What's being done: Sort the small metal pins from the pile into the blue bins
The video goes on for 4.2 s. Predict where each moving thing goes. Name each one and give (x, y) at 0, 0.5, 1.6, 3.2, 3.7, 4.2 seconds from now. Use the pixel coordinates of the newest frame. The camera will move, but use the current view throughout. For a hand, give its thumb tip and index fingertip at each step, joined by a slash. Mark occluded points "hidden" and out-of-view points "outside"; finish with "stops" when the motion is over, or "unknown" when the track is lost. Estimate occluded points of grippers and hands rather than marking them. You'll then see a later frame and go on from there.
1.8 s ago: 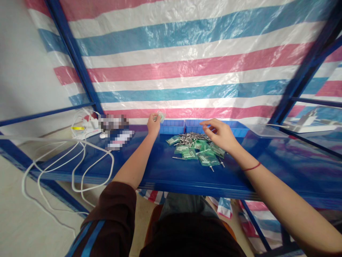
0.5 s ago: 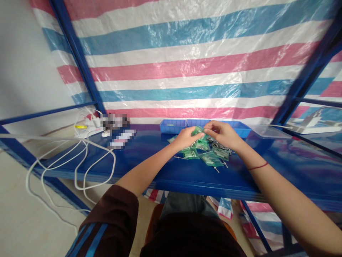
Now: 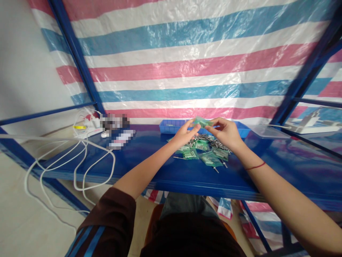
small green plastic packet: (202, 123) (196, 130) hidden hidden hidden hidden
small green plastic packet: (210, 159) (210, 159) (210, 154) (179, 117) hidden hidden
left hand: (200, 124)/(200, 122) (197, 127)/(198, 129) (173, 124)/(170, 122) (178, 118)/(179, 121) (175, 124)/(172, 123) (182, 125)/(180, 121)
right hand: (205, 127)/(208, 126) (207, 131)/(200, 128) (206, 147)/(205, 149) (204, 131)/(201, 124) (203, 137)/(199, 135) (193, 157)/(187, 152)

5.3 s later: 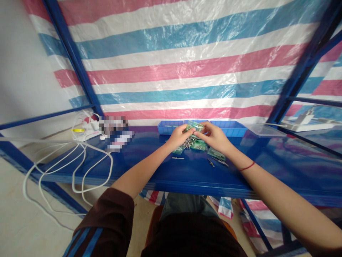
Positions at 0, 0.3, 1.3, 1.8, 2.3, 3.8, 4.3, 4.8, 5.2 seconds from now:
small green plastic packet: (199, 145) (199, 145) (199, 145) (197, 144) (197, 143) (201, 128) (198, 124) hidden hidden
left hand: (195, 130)/(193, 132) (188, 120)/(195, 126) (178, 120)/(176, 121) (201, 132)/(199, 134) (201, 126)/(198, 135) (202, 129)/(204, 126) (197, 125)/(197, 122) (180, 126)/(176, 125) (182, 127)/(178, 125)
right hand: (195, 133)/(197, 129) (202, 129)/(201, 130) (213, 130)/(211, 132) (202, 145)/(201, 145) (201, 142)/(201, 143) (208, 120)/(201, 127) (204, 128)/(205, 120) (201, 146)/(200, 142) (203, 142)/(201, 142)

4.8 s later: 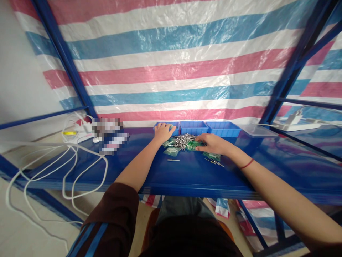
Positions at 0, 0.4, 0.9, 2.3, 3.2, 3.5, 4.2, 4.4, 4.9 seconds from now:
small green plastic packet: (193, 146) (194, 145) (198, 129) (161, 123) hidden hidden hidden hidden hidden
small green plastic packet: hidden hidden (195, 148) (195, 148) (197, 146) (198, 140) (194, 129) (198, 132) (198, 125)
left hand: (175, 127)/(172, 127) (178, 129)/(173, 127) (201, 134)/(199, 136) (164, 121)/(163, 122) (180, 127)/(177, 125) (187, 127)/(185, 123) (197, 132)/(193, 132) (196, 133)/(196, 133) (194, 124)/(193, 127)
right hand: (196, 148)/(195, 143) (199, 144)/(196, 143) (204, 127)/(204, 131) (201, 132)/(198, 125) (197, 149)/(195, 149) (198, 141)/(198, 143) (203, 121)/(203, 127) (199, 123)/(198, 135) (203, 127)/(203, 127)

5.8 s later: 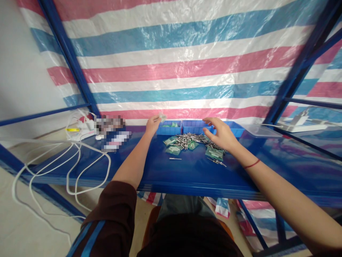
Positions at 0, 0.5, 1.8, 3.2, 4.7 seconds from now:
small green plastic packet: (192, 146) (194, 145) (195, 140) (200, 128) hidden
left hand: (161, 119)/(161, 117) (175, 124)/(173, 122) (192, 139)/(195, 142) (195, 119)/(198, 129) (181, 124)/(180, 126)
right hand: (205, 130)/(202, 122) (193, 149)/(194, 145) (199, 140)/(197, 140) (206, 129)/(203, 130) (175, 149)/(175, 149)

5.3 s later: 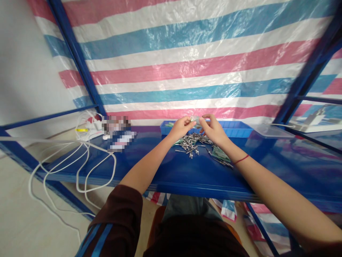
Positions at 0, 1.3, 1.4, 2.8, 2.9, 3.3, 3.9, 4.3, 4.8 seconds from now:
small green plastic packet: (194, 121) (169, 117) hidden hidden hidden hidden hidden hidden hidden
small green plastic packet: (174, 141) (174, 141) (174, 141) (194, 123) (196, 123) (200, 123) (197, 128) (170, 111) hidden
left hand: (196, 123)/(193, 125) (171, 119)/(171, 115) (177, 124)/(175, 122) (197, 124)/(196, 128) (198, 126)/(196, 129) (198, 125)/(202, 124) (198, 120)/(200, 121) (169, 112)/(168, 109) (176, 124)/(174, 120)
right hand: (199, 119)/(201, 118) (199, 125)/(197, 119) (199, 127)/(197, 123) (200, 120)/(196, 120) (199, 119)/(198, 119) (202, 120)/(199, 128) (196, 129)/(193, 124) (201, 124)/(203, 112) (221, 131)/(220, 133)

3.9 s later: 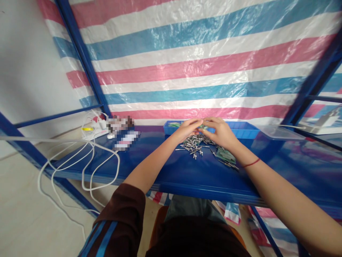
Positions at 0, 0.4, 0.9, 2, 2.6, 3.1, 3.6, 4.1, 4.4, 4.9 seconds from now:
small green plastic packet: (202, 128) (174, 111) hidden hidden hidden hidden hidden hidden hidden hidden
small green plastic packet: hidden (224, 145) (224, 145) (211, 129) (217, 124) (210, 122) (175, 121) (183, 122) stops
left hand: (202, 120)/(205, 121) (173, 112)/(172, 109) (180, 124)/(178, 120) (205, 129)/(204, 127) (210, 129)/(210, 124) (201, 125)/(205, 122) (172, 120)/(172, 116) (181, 122)/(182, 115) (203, 133)/(209, 129) (204, 138)/(207, 135)
right hand: (201, 130)/(198, 124) (206, 124)/(208, 112) (226, 131)/(225, 133) (213, 128)/(216, 129) (214, 125)/(218, 123) (208, 120)/(208, 122) (180, 123)/(179, 123) (208, 129)/(203, 132) (236, 157)/(217, 152) (224, 150)/(220, 151)

